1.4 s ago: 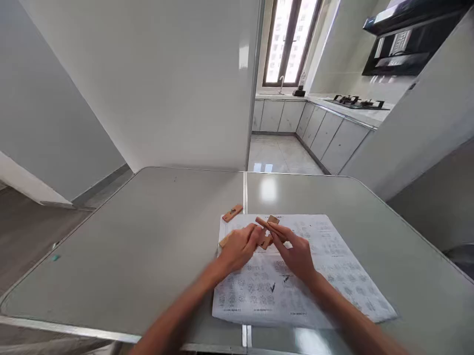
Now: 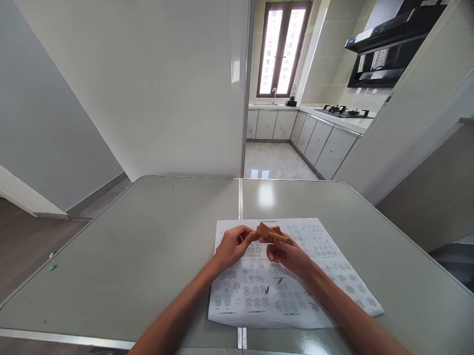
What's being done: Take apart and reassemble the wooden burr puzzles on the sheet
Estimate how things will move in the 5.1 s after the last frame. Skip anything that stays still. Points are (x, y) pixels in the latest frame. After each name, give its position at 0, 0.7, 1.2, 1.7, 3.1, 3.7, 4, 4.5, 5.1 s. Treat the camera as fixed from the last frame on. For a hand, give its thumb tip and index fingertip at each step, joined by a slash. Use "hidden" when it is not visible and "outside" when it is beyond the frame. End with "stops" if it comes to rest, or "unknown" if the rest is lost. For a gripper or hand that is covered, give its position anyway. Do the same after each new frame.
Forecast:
dark wooden burr puzzle: (267, 234) (255, 252) (243, 240) (249, 242) (252, 244) (252, 249) (252, 250) (249, 256) (272, 221)
left hand: (258, 234)/(258, 239) (259, 232)/(263, 243) (244, 218)/(249, 226) (248, 221)/(248, 231) (250, 224)/(252, 237) (251, 227)/(254, 238) (253, 228)/(256, 241) (254, 232)/(261, 244) (227, 214)/(231, 220)
right hand: (274, 237)/(261, 228) (261, 249)/(257, 231) (282, 226)/(272, 224) (283, 222)/(276, 232) (272, 235)/(267, 236) (263, 245)/(258, 251) (262, 245)/(258, 252) (259, 257)/(261, 266) (278, 231)/(276, 238)

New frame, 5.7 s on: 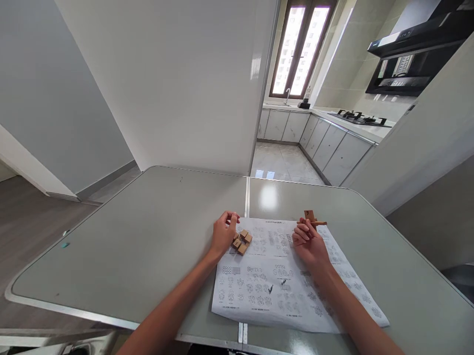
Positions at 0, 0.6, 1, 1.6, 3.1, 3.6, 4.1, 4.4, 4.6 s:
light notched wooden piece: hidden hidden (234, 236) (228, 238) (228, 258) (230, 258) (225, 255) (228, 252) (228, 253)
light notched wooden piece: (245, 244) (245, 244) (245, 244) (245, 244) (247, 246) (250, 253) (256, 231) stops
left hand: (236, 214)/(239, 221) (243, 216)/(249, 223) (243, 243)/(240, 225) (234, 254)/(236, 230) (233, 271)/(230, 243) (235, 272)/(230, 242) (231, 264)/(226, 241) (239, 259)/(230, 237) (241, 242)/(236, 241)
right hand: (305, 219)/(307, 222) (307, 220)/(310, 222) (304, 218)/(302, 223) (266, 240)/(266, 244) (249, 259)/(246, 235) (254, 268)/(240, 241) (254, 239)/(254, 226) (252, 241)/(251, 227) (251, 243)/(253, 226)

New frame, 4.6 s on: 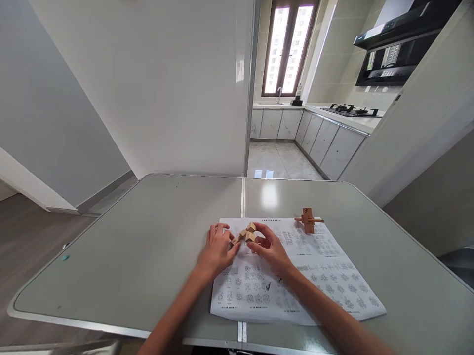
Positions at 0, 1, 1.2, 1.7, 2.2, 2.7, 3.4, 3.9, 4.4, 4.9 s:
light notched wooden piece: (227, 255) (229, 260) (229, 260) (229, 260) (229, 260) (229, 260) (231, 258) (237, 246) (242, 240) (245, 227)
light notched wooden piece: (238, 238) (237, 222) (232, 223) (245, 235) (248, 248) (245, 252) stops
light notched wooden piece: (250, 233) (255, 223) (258, 226) (264, 229) (261, 232) (261, 231) (253, 262) (254, 263) (260, 251) (265, 236)
left hand: (240, 244)/(235, 242) (242, 224)/(249, 227) (233, 218)/(244, 221) (248, 241)/(246, 239) (250, 251)/(249, 240) (242, 232)/(232, 252) (232, 225)/(234, 249) (231, 220)/(236, 235) (240, 223)/(247, 242) (245, 229)/(253, 224)
right hand: (249, 243)/(250, 227) (256, 234)/(256, 219) (269, 221)/(263, 219) (274, 219)/(269, 232) (271, 221)/(268, 233) (271, 220)/(268, 234) (257, 244)/(249, 256) (258, 243)/(250, 255) (266, 233)/(258, 241) (276, 223)/(266, 227)

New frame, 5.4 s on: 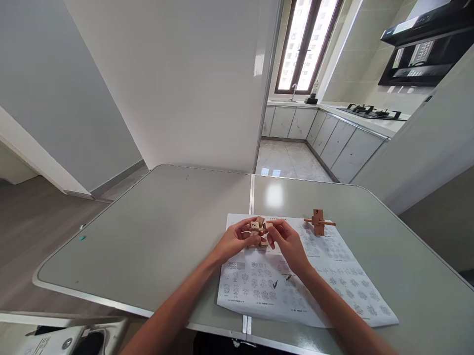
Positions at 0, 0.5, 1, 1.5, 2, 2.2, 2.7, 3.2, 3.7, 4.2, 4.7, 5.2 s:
light notched wooden piece: (258, 226) (257, 229) (256, 232) (257, 234) (257, 233) (257, 234) (249, 225) (242, 220) (245, 219) (253, 227) (253, 227) (255, 232)
light notched wooden piece: (261, 244) (261, 244) (261, 244) (261, 244) (261, 244) (261, 244) (261, 244) (250, 245) (258, 230) (256, 237) (253, 237) (249, 240)
light notched wooden piece: (261, 228) (261, 229) (256, 228) (256, 230) (256, 229) (256, 230) (249, 223) (243, 218) (245, 217) (253, 225) (253, 224) (255, 229)
left hand: (261, 239)/(261, 218) (265, 245)/(259, 219) (266, 251)/(261, 223) (267, 253)/(262, 224) (266, 251)/(262, 224) (266, 252)/(261, 224) (260, 237)/(252, 218) (252, 225)/(243, 214) (256, 228)/(246, 213) (264, 242)/(256, 219) (263, 242)/(254, 219) (265, 248)/(257, 221)
right hand: (269, 226)/(267, 227) (263, 232)/(265, 230) (265, 230)/(267, 234) (266, 230)/(269, 239) (266, 230)/(269, 238) (266, 229)/(269, 239) (267, 226)/(267, 228) (259, 248)/(260, 244) (271, 226)/(266, 234) (268, 227)/(264, 238) (265, 231)/(254, 232) (262, 237)/(256, 239)

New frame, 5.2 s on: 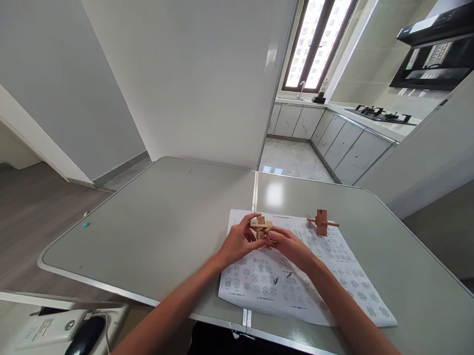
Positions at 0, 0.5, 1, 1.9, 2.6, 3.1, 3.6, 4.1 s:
light notched wooden piece: (261, 227) (263, 234) (263, 235) (261, 234) (291, 213) (301, 218) stops
left hand: (270, 244)/(262, 217) (271, 253)/(267, 224) (271, 254)/(267, 224) (271, 251)/(265, 223) (262, 230)/(256, 218) (263, 232)/(260, 227) (264, 233)/(261, 228) (264, 233)/(263, 231)
right hand: (267, 232)/(260, 235) (266, 238)/(257, 238) (264, 238)/(256, 237) (269, 229)/(269, 242) (289, 215)/(291, 218) (296, 218)/(299, 218) (300, 214)/(301, 218) (282, 220)/(287, 222)

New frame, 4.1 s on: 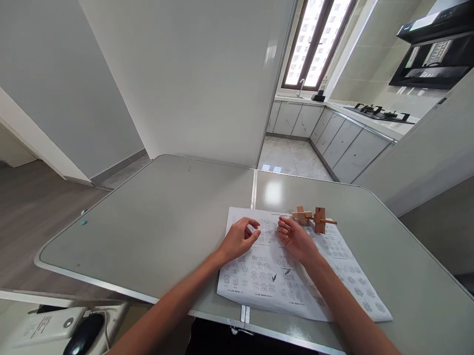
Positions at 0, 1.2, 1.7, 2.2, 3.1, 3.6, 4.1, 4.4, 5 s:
dark wooden burr puzzle: (320, 220) (320, 220) (320, 220) (320, 220) (320, 220) (320, 220) (320, 220) (320, 213) (327, 202)
right hand: (281, 218)/(285, 220) (279, 218)/(283, 220) (279, 218)/(282, 220) (279, 218)/(282, 220) (279, 217)/(282, 219) (281, 214)/(283, 217) (316, 208)/(310, 219) (317, 207)/(310, 218) (319, 202)/(309, 215)

